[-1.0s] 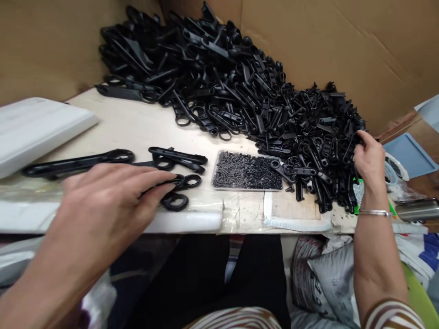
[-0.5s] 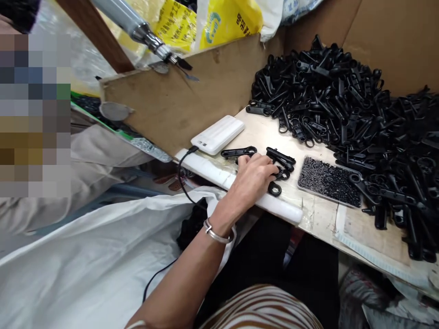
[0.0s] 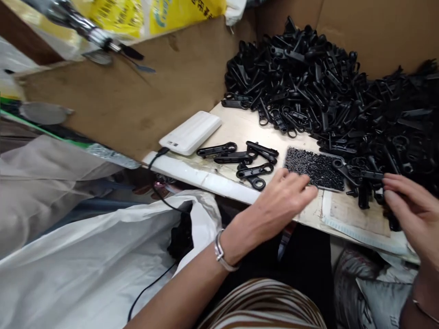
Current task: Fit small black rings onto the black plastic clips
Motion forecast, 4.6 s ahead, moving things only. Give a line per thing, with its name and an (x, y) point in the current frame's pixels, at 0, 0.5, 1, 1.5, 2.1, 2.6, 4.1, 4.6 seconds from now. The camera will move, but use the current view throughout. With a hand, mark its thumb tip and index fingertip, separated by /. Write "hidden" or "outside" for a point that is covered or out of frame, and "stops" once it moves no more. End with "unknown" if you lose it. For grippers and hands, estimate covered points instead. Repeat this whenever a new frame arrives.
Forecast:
small black ring: hidden hidden hidden (327, 180) (324, 181) (339, 189) (335, 191) (339, 198)
left hand: (306, 193)/(307, 196) (308, 186)/(304, 194) (294, 169)/(295, 180) (302, 168)/(310, 169) (300, 164)/(309, 166) (299, 163)/(311, 166) (335, 196)/(326, 189) (336, 202)/(328, 194)
right hand: (392, 195)/(388, 183) (330, 176)/(325, 176) (326, 172)/(322, 176) (327, 179)/(326, 174) (326, 182)/(322, 177) (339, 188)/(340, 185) (342, 199)/(341, 194) (344, 203)/(342, 198)

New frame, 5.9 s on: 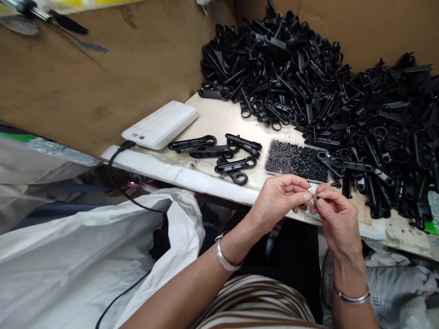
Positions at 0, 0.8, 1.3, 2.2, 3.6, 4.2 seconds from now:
black plastic clip with ring end: hidden hidden hidden (298, 200) (307, 198) (307, 199)
left hand: (317, 198)/(310, 189) (316, 199)/(311, 193) (310, 195)/(312, 191) (290, 207)/(293, 201) (303, 199)/(303, 207) (305, 200)/(304, 208)
right hand: (317, 201)/(320, 197) (314, 200)/(313, 198) (313, 195)/(308, 197) (316, 205)/(313, 209) (313, 207)/(310, 212) (311, 208)/(309, 212)

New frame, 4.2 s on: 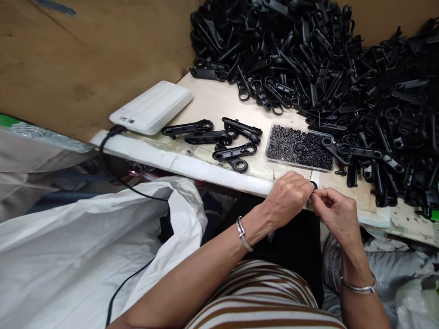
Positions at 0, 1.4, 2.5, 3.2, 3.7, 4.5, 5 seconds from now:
black plastic clip with ring end: (311, 186) (303, 188) (304, 188) (303, 188) (306, 181) (300, 185) (299, 184)
left hand: (308, 188)/(307, 196) (295, 191)/(297, 190) (294, 189)/(298, 190) (296, 191)/(299, 188) (302, 186)/(303, 188) (292, 193)/(297, 198) (292, 195)/(294, 198)
right hand: (314, 196)/(312, 200) (315, 192)/(311, 196) (313, 187)/(314, 198) (311, 191)/(306, 195) (314, 185)/(323, 172) (305, 188)/(307, 185) (309, 187)/(301, 179)

